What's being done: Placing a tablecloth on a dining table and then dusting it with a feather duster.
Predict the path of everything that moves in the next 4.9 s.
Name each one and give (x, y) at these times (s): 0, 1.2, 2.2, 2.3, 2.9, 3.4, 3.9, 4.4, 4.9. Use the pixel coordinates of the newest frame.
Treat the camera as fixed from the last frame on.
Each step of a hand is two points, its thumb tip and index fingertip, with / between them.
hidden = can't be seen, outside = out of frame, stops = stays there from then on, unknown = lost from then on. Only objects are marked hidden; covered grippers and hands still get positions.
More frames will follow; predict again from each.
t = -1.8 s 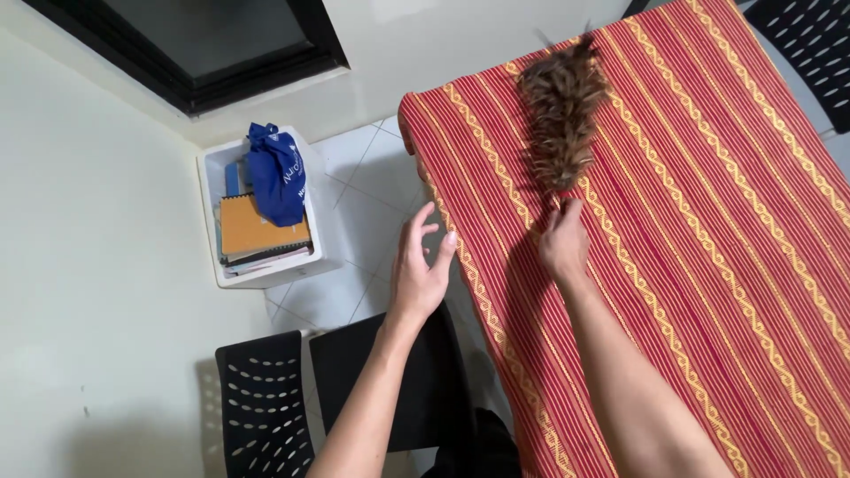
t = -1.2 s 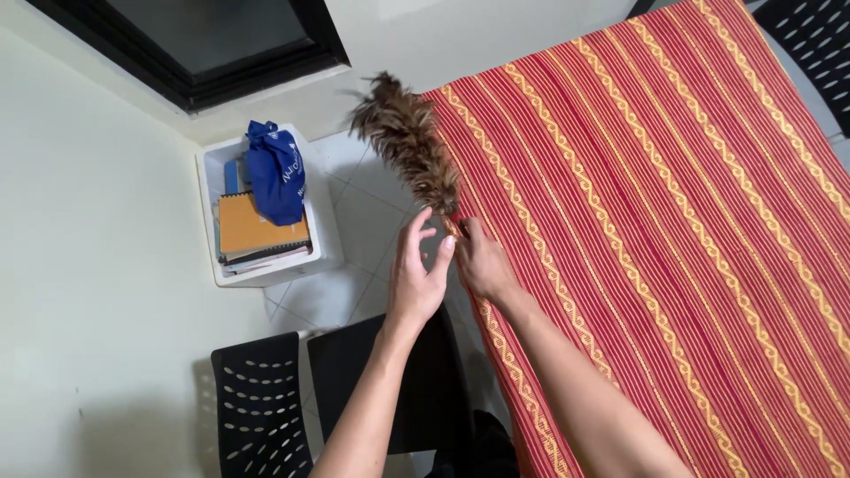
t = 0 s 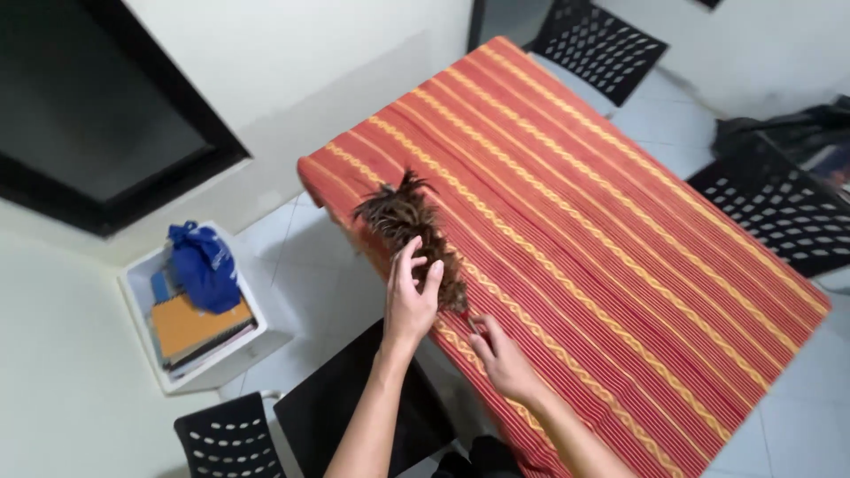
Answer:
brown feather duster: (422, 255) (707, 326) (834, 255) (829, 234) (795, 177) (707, 139) (631, 113) (578, 97) (577, 99)
left hand: (440, 264)/(419, 238) (765, 386)/(715, 343) outside/(819, 230) outside/(818, 216) (832, 204)/(772, 192) (727, 163)/(682, 150) (645, 147)/(608, 136) (590, 136)/(563, 127) (585, 139)/(561, 128)
right hand: (471, 335)/(473, 321) (772, 433)/(758, 409) outside outside outside (783, 193)/(762, 184) (694, 156)/(681, 150) (628, 134)/(617, 128) (629, 134)/(620, 130)

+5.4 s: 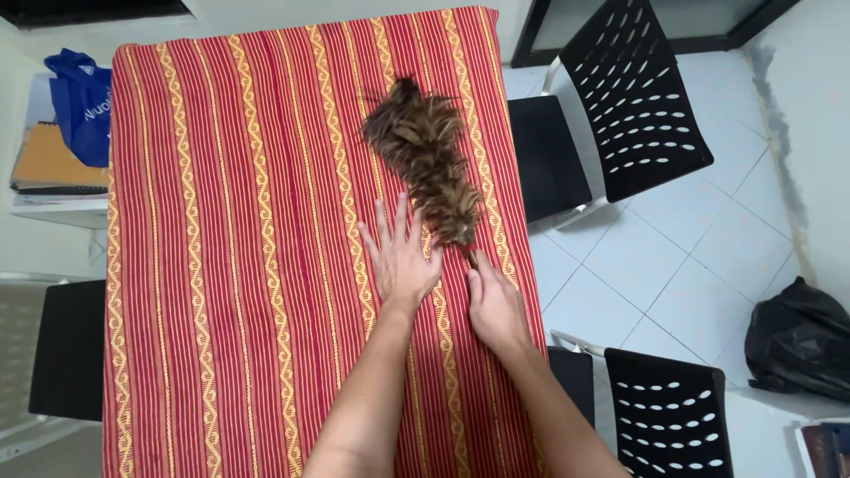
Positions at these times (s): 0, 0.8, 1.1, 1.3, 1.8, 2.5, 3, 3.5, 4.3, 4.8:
brown feather duster: (430, 173) (375, 168) (448, 137) (452, 100) (425, 69) (387, 47) (492, 82) (444, 200) (408, 338) (541, 361)
left hand: (438, 240)/(417, 202) (382, 217)/(364, 191) (384, 214)/(365, 182) (387, 193)/(369, 164) (401, 146)/(385, 117) (408, 122)/(385, 96) (413, 132)/(399, 96) (413, 266)/(393, 229) (397, 437)/(380, 394) outside/(366, 453)
right hand: (475, 270)/(475, 253) (433, 256)/(432, 230) (478, 232)/(480, 211) (475, 199)/(479, 178) (458, 158)/(468, 136) (434, 131)/(435, 111) (503, 185)/(515, 160) (482, 300)/(491, 274) (458, 446)/(461, 407) (547, 468)/(564, 433)

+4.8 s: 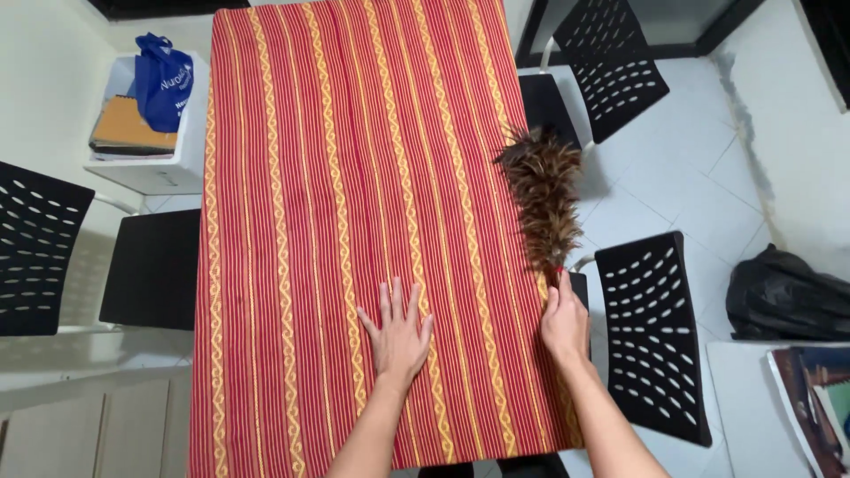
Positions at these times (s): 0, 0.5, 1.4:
brown feather duster: (547, 208) (433, 277) (494, 323)
left hand: (430, 313)/(414, 280) (456, 334)/(428, 307) (423, 457)/(398, 420)
right hand: (554, 287)/(566, 267) (483, 358)/(485, 331) (522, 412)/(529, 377)

